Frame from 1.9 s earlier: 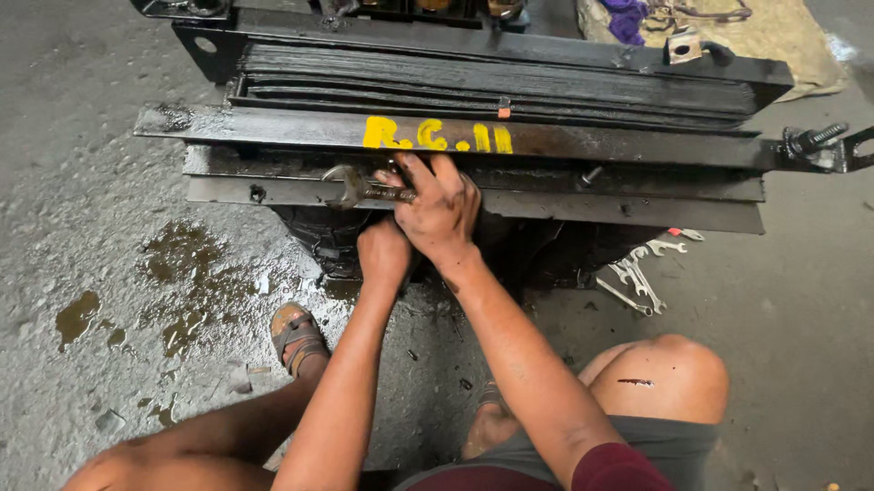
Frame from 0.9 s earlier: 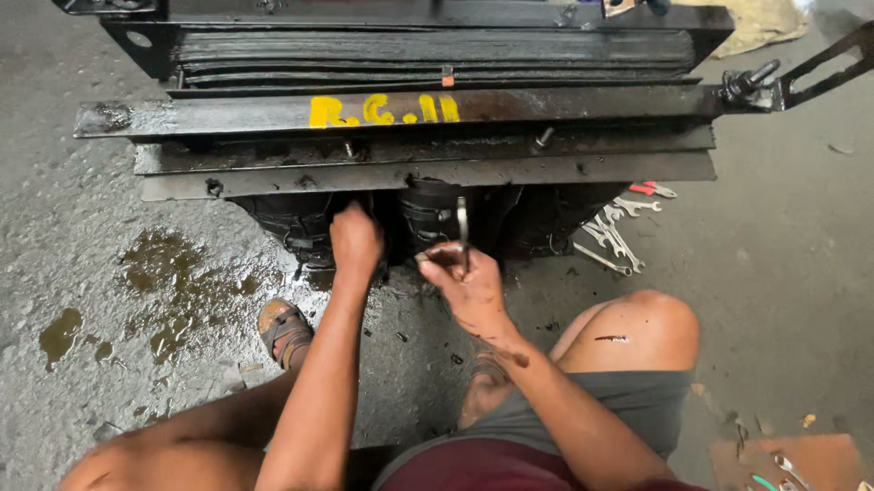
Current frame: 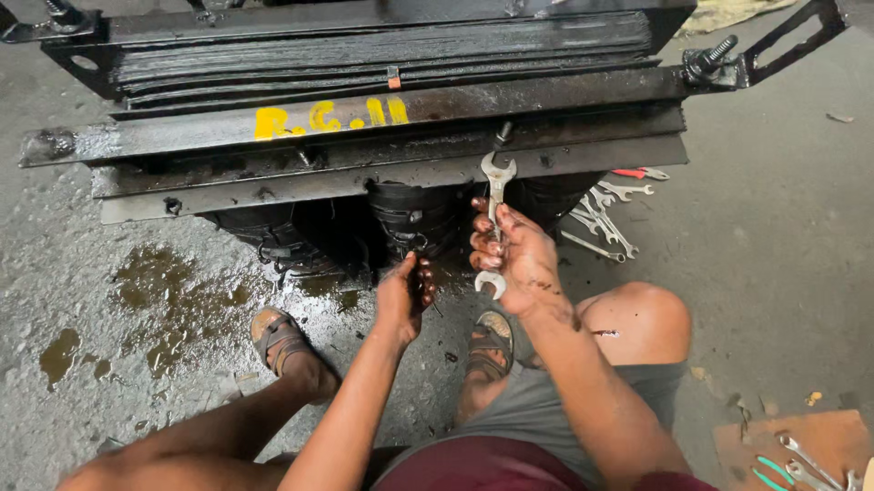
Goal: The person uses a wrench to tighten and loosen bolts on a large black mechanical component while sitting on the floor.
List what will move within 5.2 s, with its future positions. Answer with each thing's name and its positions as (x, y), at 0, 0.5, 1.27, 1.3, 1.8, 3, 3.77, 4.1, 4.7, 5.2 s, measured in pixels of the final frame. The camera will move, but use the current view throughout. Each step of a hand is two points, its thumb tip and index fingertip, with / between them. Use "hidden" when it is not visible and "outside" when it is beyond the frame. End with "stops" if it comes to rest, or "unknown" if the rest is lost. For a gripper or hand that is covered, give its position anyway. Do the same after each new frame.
silver open-ended wrench: (494, 222) (513, 198) (547, 182) (561, 171) (534, 211) (472, 205) (517, 204) (467, 197) (456, 287) (419, 269)
left hand: (410, 254)/(422, 264) (415, 258)/(423, 271) (420, 255)/(426, 270) (421, 256)/(426, 270) (432, 260)/(434, 274) (429, 260)/(430, 271) (429, 259)/(434, 272) (423, 257)/(425, 270) (455, 256)/(477, 265) (420, 243)/(450, 260)
right hand: (504, 203)/(481, 202) (514, 185)/(491, 185) (581, 192)/(561, 199) (591, 185)/(577, 194) (559, 237)/(542, 236) (463, 223)/(447, 214) (532, 234)/(515, 233) (463, 203)/(456, 202) (482, 298)/(476, 296) (496, 142)/(535, 146)

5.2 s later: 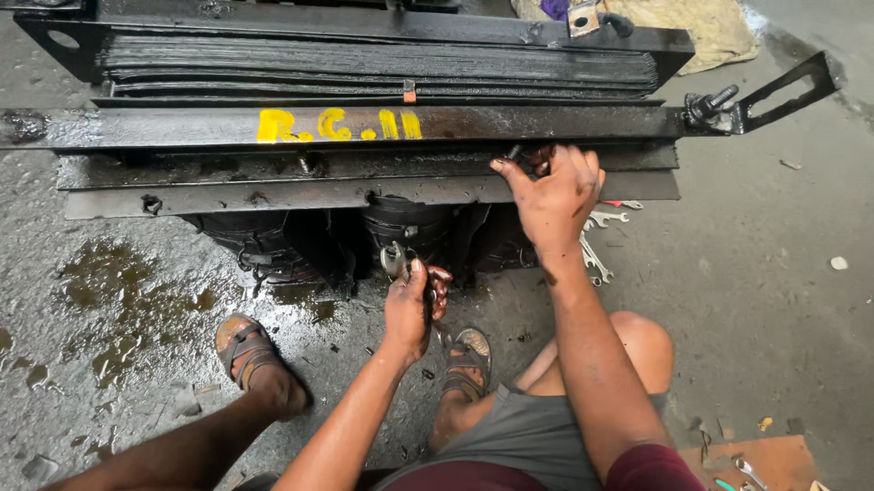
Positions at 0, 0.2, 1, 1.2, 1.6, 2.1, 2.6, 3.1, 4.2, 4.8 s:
silver open-ended wrench: (411, 286) (405, 286) (394, 283) (393, 282) (390, 283) (398, 289) (397, 290) (403, 285) (393, 300) (390, 302)
small dark hex nut: (509, 161) (513, 163) (511, 159) (513, 159) (510, 156) (508, 156) (508, 155) (522, 150) (514, 152) (540, 162)
left hand: (414, 260)/(444, 278) (410, 257)/(438, 275) (397, 254)/(423, 273) (393, 255)/(419, 273) (395, 255)/(421, 273) (402, 261)/(426, 280) (401, 263)/(426, 282) (401, 262)/(426, 281) (392, 269)/(419, 285) (390, 267)/(414, 280)
right hand: (502, 164)/(541, 171) (554, 157)/(577, 174) (525, 162)/(555, 167) (544, 154)/(566, 170) (537, 156)/(565, 175) (535, 158)/(562, 177) (528, 155)/(555, 174) (533, 149)/(558, 161) (511, 154)/(529, 154) (534, 158)/(537, 146)

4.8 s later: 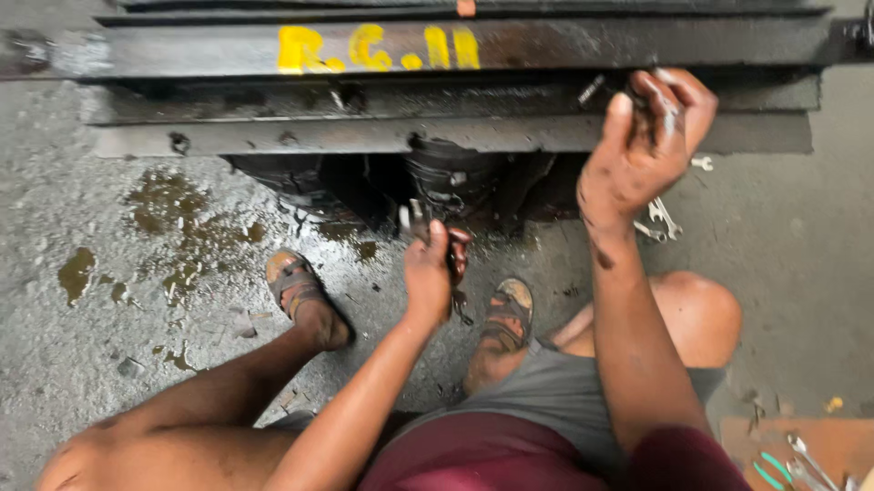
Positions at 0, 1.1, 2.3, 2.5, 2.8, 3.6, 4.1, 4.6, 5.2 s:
silver open-ended wrench: (433, 256) (295, 147) (416, 304) (433, 324) (464, 312) (283, 284) (273, 297) (264, 300) (271, 331)
left hand: (435, 219)/(461, 233) (317, 140)/(323, 91) (413, 276)/(436, 280) (435, 294)/(448, 306) (470, 316)/(463, 320) (294, 279)/(320, 288) (290, 290)/(314, 286) (283, 288)/(309, 285) (292, 308)/(316, 299)
right hand: (627, 94)/(636, 77) (617, 131)/(614, 92) (466, 316)/(465, 304) (486, 294)/(468, 296) (467, 293)/(449, 304) (452, 228)/(457, 235) (464, 244)/(464, 237) (428, 276)/(432, 270) (467, 308)/(468, 302)

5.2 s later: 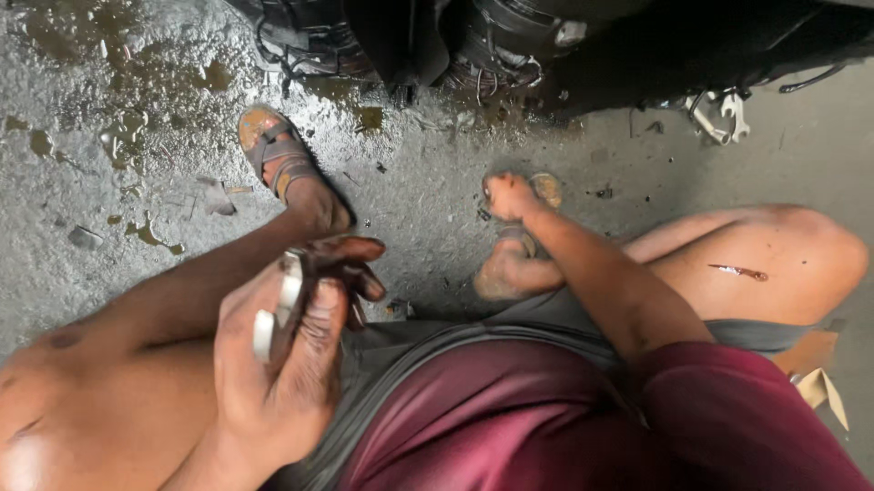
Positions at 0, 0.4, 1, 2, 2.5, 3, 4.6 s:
silver open-ended wrench: (295, 307) (258, 294) (250, 262) hidden hidden hidden outside
left hand: (328, 271)/(360, 248) (296, 281)/(320, 253) (296, 252)/(317, 233) (66, 158)/(121, 137) unknown
right hand: (489, 201)/(490, 194) (480, 211)/(479, 208) (466, 191)/(466, 194) outside unknown

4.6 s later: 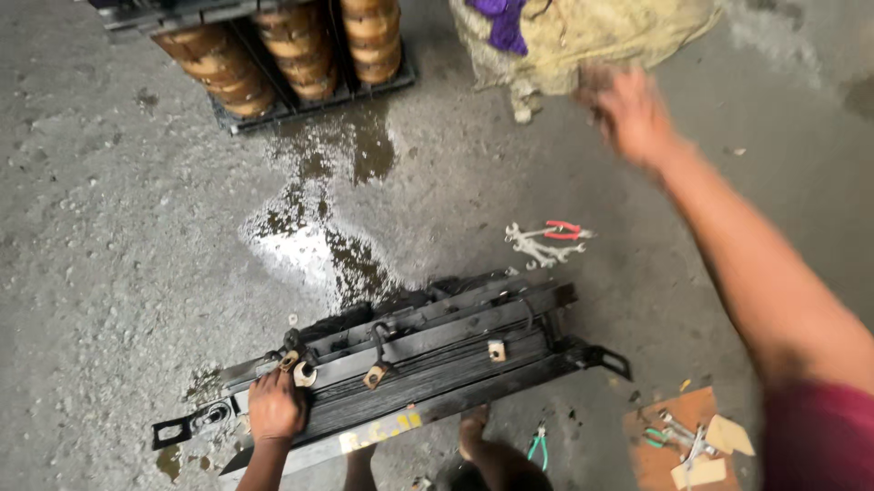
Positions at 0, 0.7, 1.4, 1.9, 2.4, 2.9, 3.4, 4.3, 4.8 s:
silver open-ended wrench: (291, 374) (296, 381) (283, 398) outside outside outside outside (532, 127) (464, 271)
large black transformer core assembly: (403, 375) (402, 366) (395, 363) (401, 373) (429, 341) stops
left hand: (297, 389)/(287, 369) (298, 386)/(293, 373) (288, 390)/(279, 369) outside (616, 490)/(620, 456) (559, 428)/(553, 422) (539, 395)/(531, 415) (465, 402)/(481, 431) (427, 417)/(436, 438)
right hand: (603, 134)/(585, 125) (447, 294)/(456, 291) (438, 293)/(445, 287) (435, 331)/(445, 316) outside outside outside (547, 112)/(549, 112) (468, 256)/(475, 250)

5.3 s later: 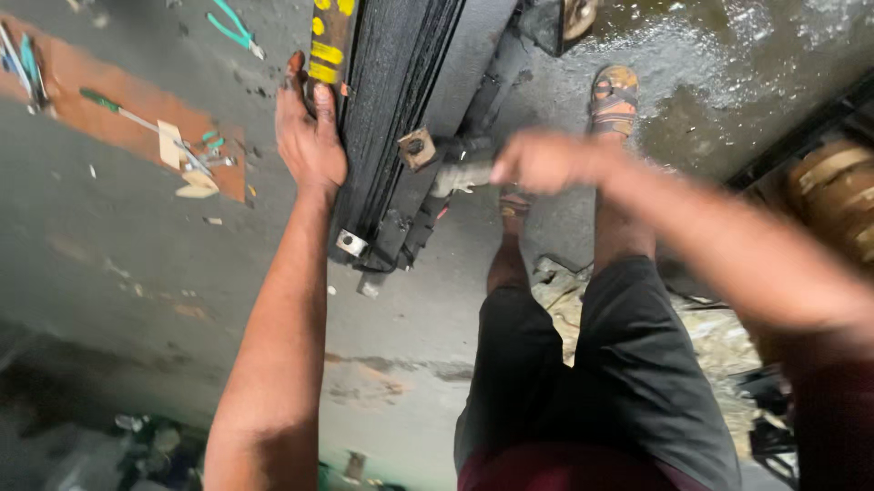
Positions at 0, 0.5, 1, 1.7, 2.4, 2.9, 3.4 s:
silver open-ended wrench: (486, 173) (460, 217) (442, 216) (542, 97) (582, 31) (515, 95) (606, 13)
left hand: (319, 78)/(293, 47) (320, 84)/(299, 57) (316, 95)/(303, 79) (320, 101)/(309, 101) unknown
right hand: (503, 166)/(511, 166) (476, 233)/(482, 240) (449, 230)/(453, 236) (560, 119)/(555, 128) (591, 48)/(597, 59) (515, 122)/(511, 130) (630, 15)/(629, 34)

